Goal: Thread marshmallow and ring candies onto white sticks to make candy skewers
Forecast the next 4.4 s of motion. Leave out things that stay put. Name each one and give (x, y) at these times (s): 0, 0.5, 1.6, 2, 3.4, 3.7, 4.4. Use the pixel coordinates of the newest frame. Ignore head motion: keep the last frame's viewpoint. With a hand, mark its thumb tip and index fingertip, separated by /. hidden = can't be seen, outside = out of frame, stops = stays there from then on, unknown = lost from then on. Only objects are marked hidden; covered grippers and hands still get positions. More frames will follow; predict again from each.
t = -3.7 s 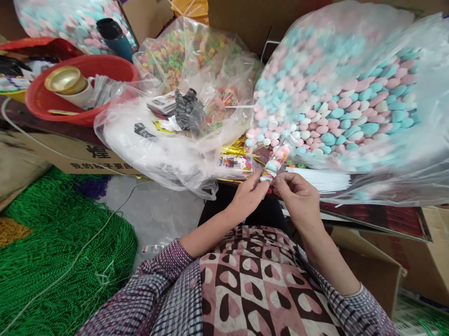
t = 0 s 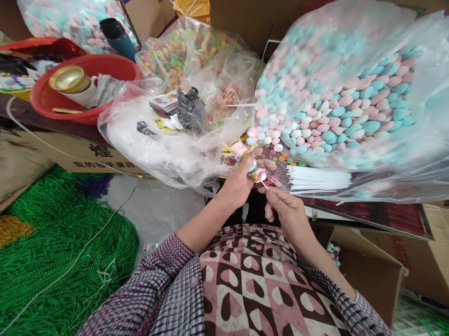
candy skewer in clear printed wrapper: (252, 166) (253, 167) (251, 175) (252, 176) (269, 168) (270, 170) (278, 172)
left hand: (258, 152)/(264, 152) (250, 159)/(258, 155) (251, 169)/(256, 168) (253, 169)/(256, 168) unknown
right hand: (266, 190)/(256, 189) (282, 178)/(277, 174) (262, 185)/(254, 189) (266, 186)/(260, 187) (271, 181)/(269, 175) (274, 179)/(269, 176) (279, 186)/(274, 186)

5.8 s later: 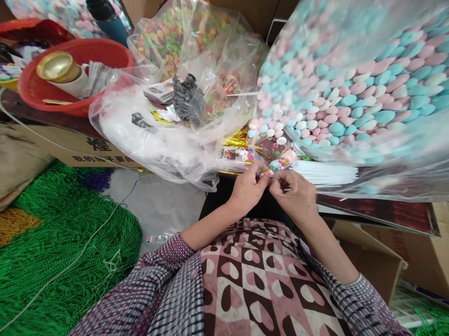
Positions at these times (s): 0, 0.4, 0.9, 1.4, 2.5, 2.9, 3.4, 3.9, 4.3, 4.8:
candy skewer in clear printed wrapper: (277, 165) (267, 156) (268, 151) (259, 152) (258, 162) (259, 164) (258, 164) (261, 165) (261, 165) (265, 166)
left hand: (269, 175)/(270, 171) (263, 164)/(257, 166) (267, 167)/(259, 168) (265, 170)/(265, 174) (265, 155)/(265, 160) (263, 155)/(269, 158) (258, 152)/(272, 160) (264, 154)/(271, 162) (272, 177)/(271, 167) (270, 181)/(271, 175)
right hand: (278, 179)/(274, 182) (278, 173)/(275, 171) (261, 180)/(259, 187) (275, 172)/(269, 169) (275, 177)/(269, 172) (270, 180)/(262, 178) (267, 181)/(264, 181) (271, 181)/(265, 180) (274, 179)/(269, 179) (271, 186)/(268, 188)

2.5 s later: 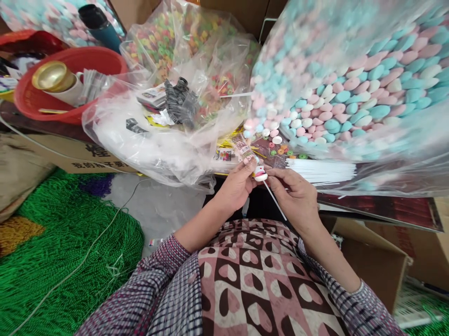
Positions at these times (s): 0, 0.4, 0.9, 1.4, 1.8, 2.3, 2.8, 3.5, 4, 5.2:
candy skewer in clear printed wrapper: (253, 163) (254, 165) (252, 165) (256, 165) (256, 166) (261, 167) (266, 165) stops
left hand: (259, 156)/(260, 160) (257, 155)/(264, 159) (252, 153)/(267, 161) (258, 155)/(266, 162) (267, 178)/(266, 167) (266, 182)/(267, 176) (263, 178)/(263, 182) (267, 176)/(271, 172) (265, 180)/(265, 165) (264, 179)/(262, 164)
right hand: (270, 177)/(264, 173) (265, 181)/(257, 179) (263, 182)/(259, 181) (266, 181)/(261, 181) (270, 180)/(265, 179) (267, 186)/(265, 189) (270, 182)/(266, 180) (271, 178)/(268, 179) (268, 179)/(266, 175) (271, 181)/(266, 179)

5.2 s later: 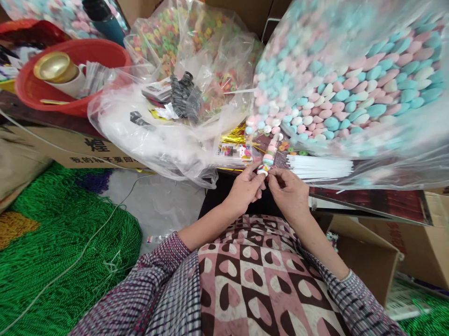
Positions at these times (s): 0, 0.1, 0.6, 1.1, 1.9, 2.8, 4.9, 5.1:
candy skewer in clear printed wrapper: (268, 159) (268, 159) (270, 160) (271, 160) (270, 162) (274, 167) (254, 157) (256, 157)
left hand: (266, 173)/(263, 160) (266, 173)/(263, 160) (267, 174)/(264, 162) (268, 171)/(268, 170) (266, 176)/(269, 166) (263, 177)/(262, 163) (251, 144)/(254, 140) (255, 149)/(256, 145)
right hand: (272, 175)/(267, 174) (272, 175)/(267, 174) (272, 176)/(269, 178) (272, 179)/(269, 181) (275, 173)/(269, 172) (270, 182)/(267, 186) unknown

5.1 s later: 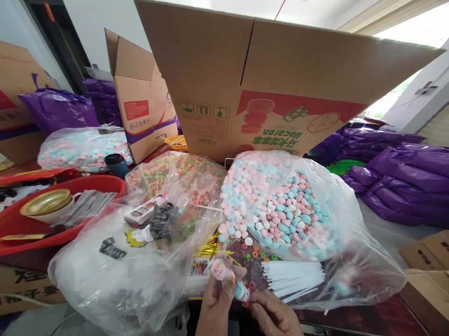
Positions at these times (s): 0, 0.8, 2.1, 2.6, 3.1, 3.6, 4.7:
candy skewer in clear printed wrapper: (235, 285) (237, 300) (226, 288) (230, 290) (232, 288) (232, 289) (234, 271)
left hand: (231, 279)/(233, 265) (236, 290)/(238, 275) (212, 263)/(222, 260) (220, 264)/(230, 263) (223, 266)/(227, 260) (224, 268)/(226, 262) (242, 285)/(247, 283)
right hand: (251, 305)/(244, 303) (249, 319)/(244, 326) (256, 309)/(254, 300) (246, 308)/(244, 305) (256, 299)/(247, 297) (251, 299)/(245, 292) (255, 315)/(249, 319)

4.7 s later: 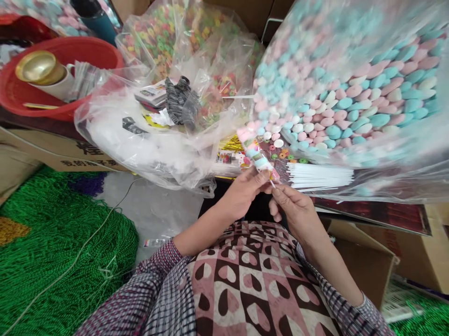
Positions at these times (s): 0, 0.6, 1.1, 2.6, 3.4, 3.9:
candy skewer in clear printed wrapper: (258, 158) (259, 158) (263, 160) (292, 175) (223, 146) (233, 149)
gold twist tie: hidden hidden hidden (256, 157) (258, 151) (275, 149)
left hand: (268, 166)/(270, 168) (275, 182)/(269, 191) (266, 162)/(271, 166) (274, 185)/(270, 190) (227, 152)/(229, 167) (236, 155)/(238, 170)
right hand: (272, 189)/(263, 191) (278, 188)/(276, 172) (277, 191)/(271, 175) (276, 175)/(278, 166) (268, 153)/(266, 157) (279, 149)/(278, 155)

